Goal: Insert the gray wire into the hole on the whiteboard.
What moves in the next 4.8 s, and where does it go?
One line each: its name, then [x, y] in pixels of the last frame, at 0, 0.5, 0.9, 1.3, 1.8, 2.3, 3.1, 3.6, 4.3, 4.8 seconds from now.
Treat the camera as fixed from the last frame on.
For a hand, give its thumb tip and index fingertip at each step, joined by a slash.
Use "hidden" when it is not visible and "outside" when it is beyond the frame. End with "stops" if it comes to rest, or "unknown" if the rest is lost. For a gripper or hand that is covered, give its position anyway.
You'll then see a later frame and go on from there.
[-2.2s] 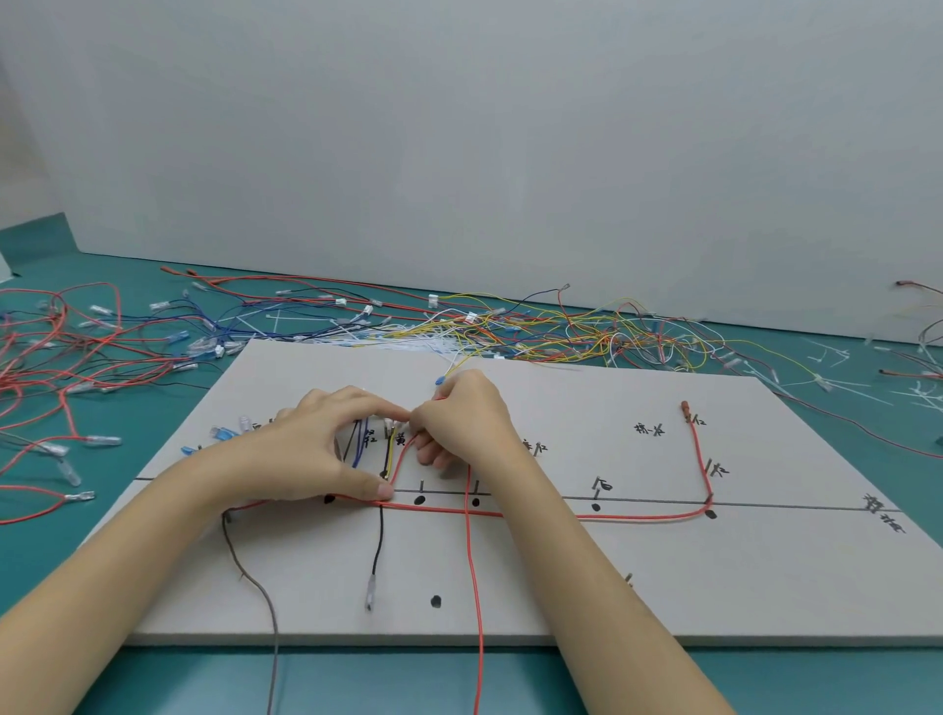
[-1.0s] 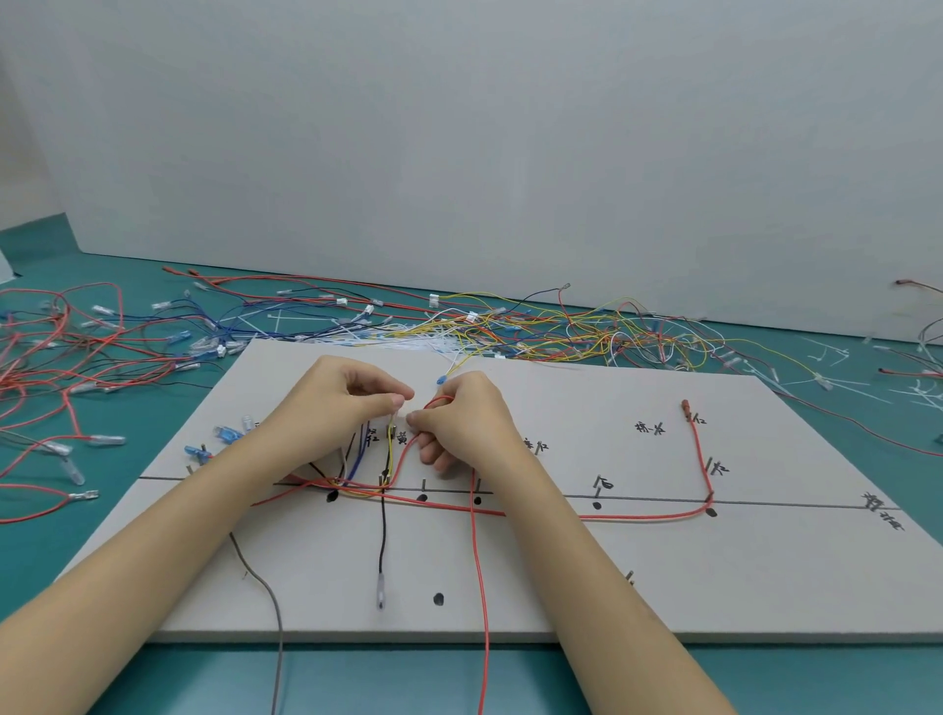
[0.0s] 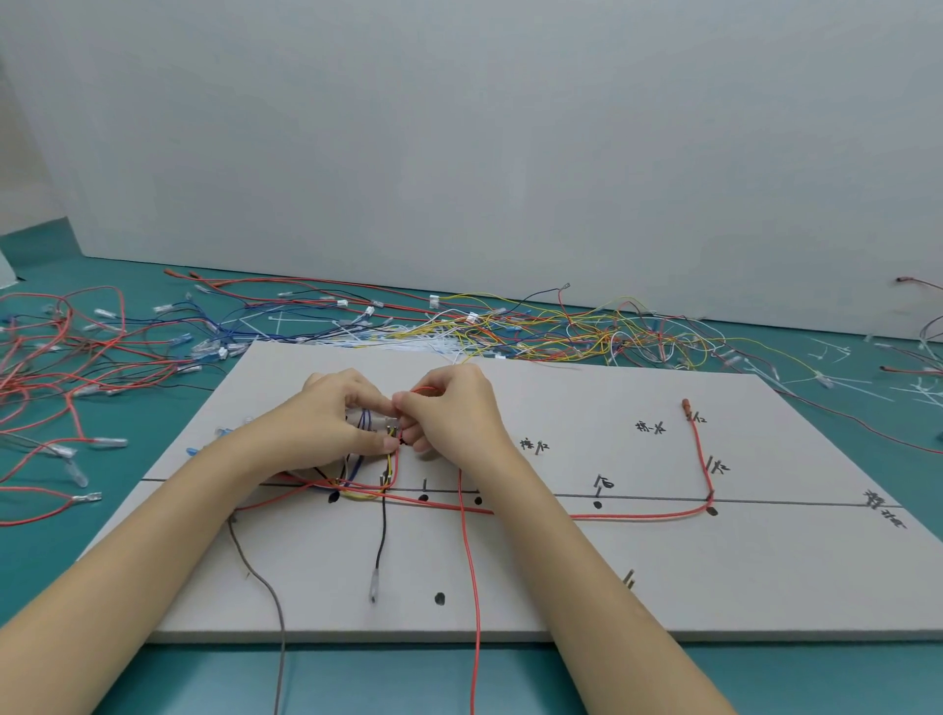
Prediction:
red wire with joined gray lead: [473, 575] [452, 575] [431, 582] [420, 586] [423, 661] [437, 699] [540, 599] [661, 528] [619, 498] [588, 499]
left hand: [400, 445]/[414, 414] [401, 441]/[398, 406] [367, 443]/[383, 420] [323, 404]/[366, 403] [399, 425]/[401, 414] [383, 445]/[406, 423] [398, 474]/[418, 437] stops
right hand: [401, 397]/[402, 412] [382, 394]/[386, 409] [364, 407]/[374, 407] [368, 427]/[365, 417] [354, 483]/[338, 489] [363, 522]/[339, 470] [452, 485]/[450, 463] [547, 489]/[552, 488] [596, 496]/[620, 488] [590, 492]/[621, 496]

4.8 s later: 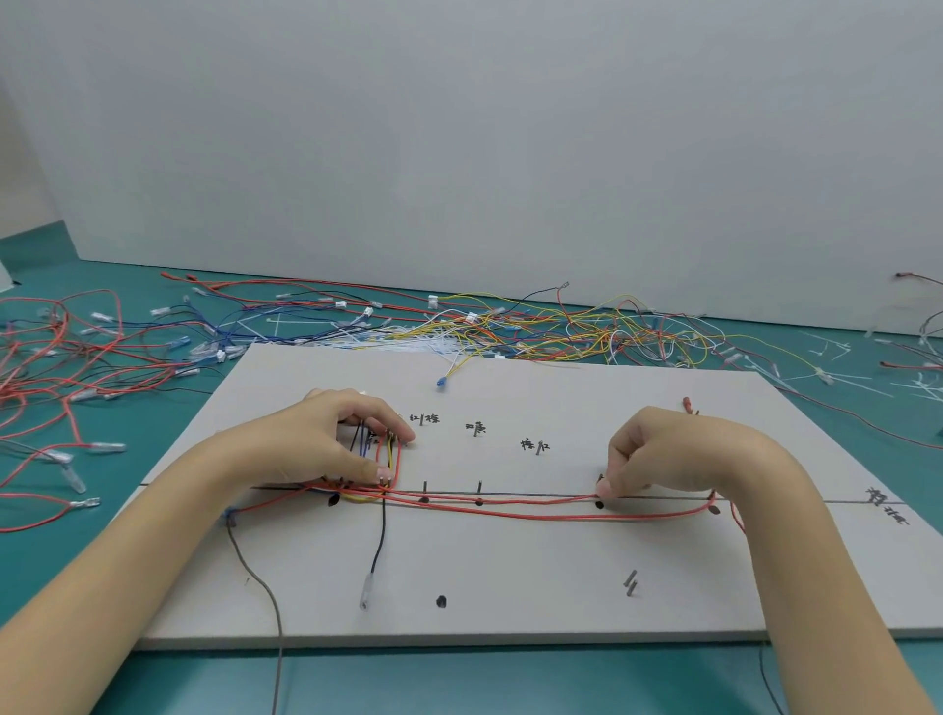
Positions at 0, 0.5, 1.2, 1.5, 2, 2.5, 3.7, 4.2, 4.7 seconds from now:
red wire with joined gray lead: [589, 498] [614, 494] [616, 498] [615, 500] [617, 519] [618, 517] [587, 487] [585, 494] [639, 491]
white wiring board with pegs: [507, 478] [507, 478] [507, 478] [507, 478] [507, 478] [507, 478] [473, 462] stops
left hand: [397, 477]/[417, 437] [395, 477]/[416, 437] [398, 476]/[418, 436] [398, 476]/[418, 436] [385, 475]/[406, 474] [396, 486]/[394, 491] [348, 469]/[350, 473] [549, 507]/[569, 467] [624, 496]/[634, 486]
right hand: [591, 491]/[623, 495] [667, 498]/[676, 514] [721, 500]/[719, 502] [740, 492]/[724, 495] [738, 491]/[703, 503] [703, 480]/[699, 492] [676, 470]/[651, 461] [670, 474]/[655, 468] [667, 477]/[655, 470]

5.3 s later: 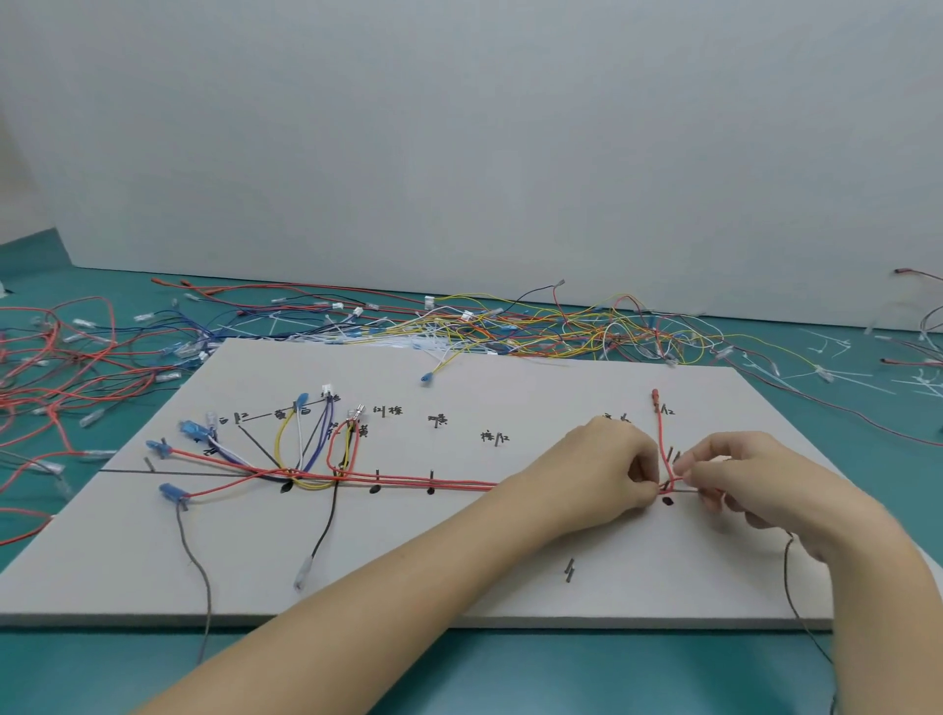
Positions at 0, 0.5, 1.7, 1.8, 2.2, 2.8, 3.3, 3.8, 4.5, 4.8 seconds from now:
red wire with joined gray lead: [678, 481] [682, 482] [583, 474] [583, 475] [584, 483] [584, 487] stops
left hand: [646, 481]/[650, 485] [650, 490]/[656, 482] [384, 413]/[354, 458] [379, 423]/[356, 466] [363, 460]/[355, 481] [336, 453]/[358, 438] [333, 448]/[351, 430] [328, 451]/[363, 430] [326, 432]/[358, 422] [332, 421]/[357, 414]
right hand: [686, 473]/[678, 479] [691, 473]/[697, 489] [691, 462]/[677, 469] [691, 462]/[677, 469] [685, 464]/[682, 476] [684, 465]/[683, 478] [686, 467]/[686, 480] [679, 471]/[680, 484] stops

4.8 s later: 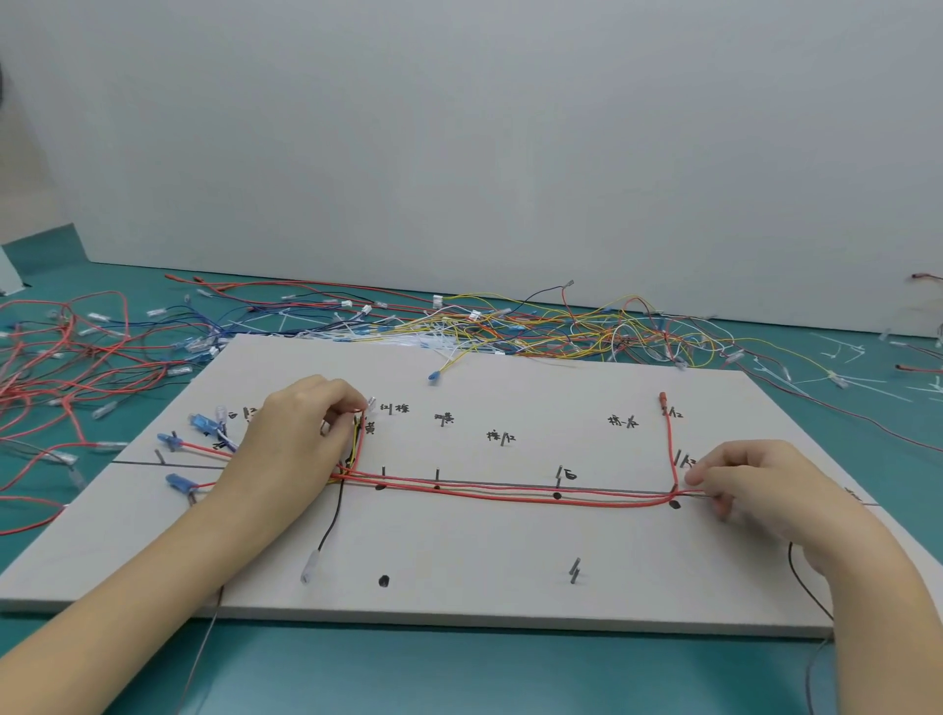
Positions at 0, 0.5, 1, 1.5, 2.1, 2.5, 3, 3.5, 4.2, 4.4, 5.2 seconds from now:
left hand: [339, 417]/[365, 411] [342, 413]/[366, 409] [354, 410]/[355, 424] [341, 417]/[363, 414] [360, 438]/[369, 440] [376, 421]/[397, 421] [369, 426]/[393, 430] [353, 421]/[376, 423] [351, 427]/[373, 431] [354, 433]/[375, 434] [357, 437]/[380, 442]
right hand: [689, 476]/[688, 489] [685, 477]/[685, 492] [686, 476]/[686, 489] [691, 479]/[689, 491] [724, 500]/[704, 491] [708, 458]/[693, 452] [656, 428]/[650, 428] [695, 418]/[629, 429] [644, 407]/[632, 409] [641, 413]/[633, 422] [613, 407]/[623, 418]

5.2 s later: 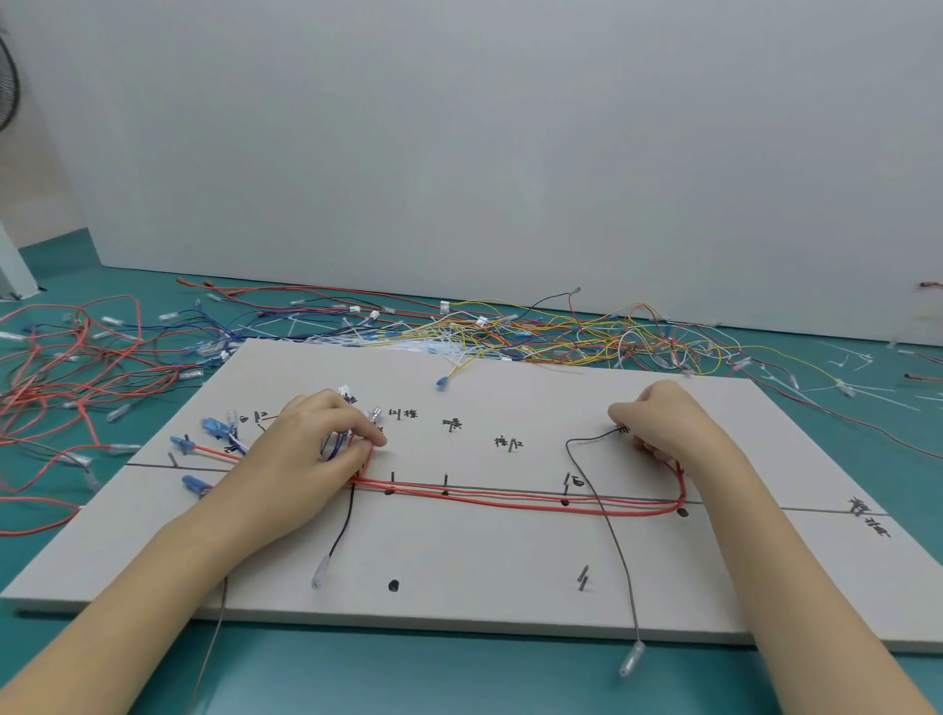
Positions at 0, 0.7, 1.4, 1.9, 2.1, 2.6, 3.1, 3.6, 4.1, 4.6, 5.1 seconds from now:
right hand: [621, 415]/[630, 425] [590, 426]/[626, 406] [622, 464]/[609, 423] [628, 479]/[620, 457] [617, 488]/[620, 453] [615, 484]/[613, 466] [624, 487]/[618, 485] [634, 506]/[627, 467] [669, 524]/[665, 489] [691, 515]/[695, 503] [692, 497]/[699, 465]

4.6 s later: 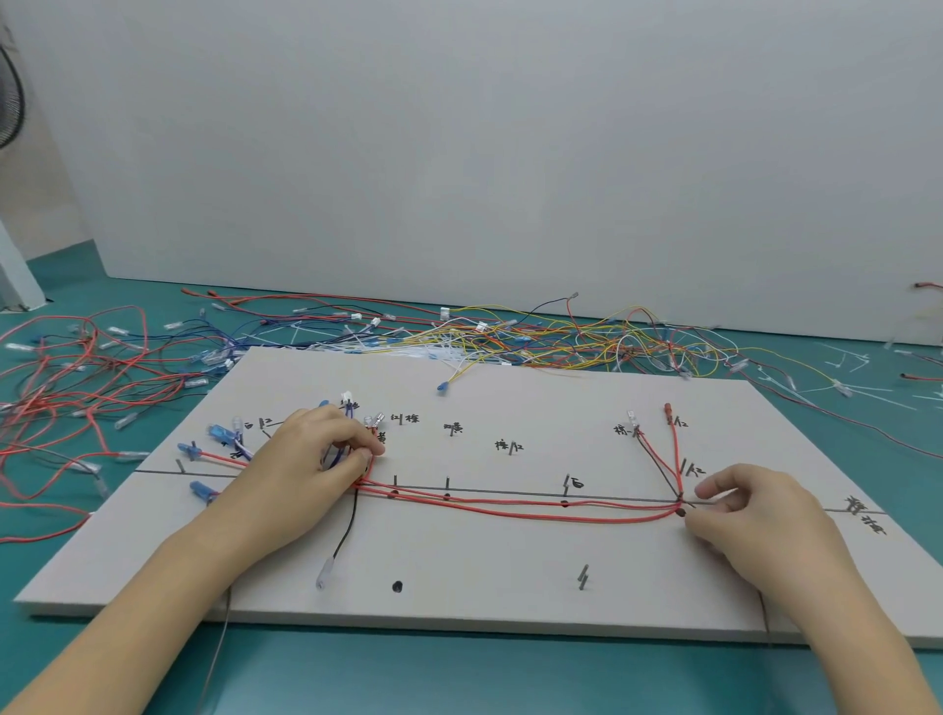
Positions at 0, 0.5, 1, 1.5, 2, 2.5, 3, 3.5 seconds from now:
red wire with joined gray lead: [598, 503] [599, 504] [599, 502] [599, 503] [599, 503] [576, 502] [532, 489] [534, 489]
white wiring board with pegs: [485, 476] [485, 476] [485, 476] [485, 476] [485, 476] [460, 474] [422, 463] [423, 465]
left hand: [365, 451]/[388, 455] [365, 452]/[386, 454] [372, 480]/[375, 476] [370, 478]/[371, 476] [366, 469]/[360, 479] [340, 466]/[337, 477] [297, 458]/[294, 465] [369, 459]/[370, 443]
right hand: [689, 515]/[693, 503] [690, 498]/[696, 465] [690, 491]/[671, 469] [695, 480]/[674, 468] [686, 462]/[681, 470] [667, 461]/[663, 472] [626, 445]/[622, 456] [619, 445]/[645, 465]

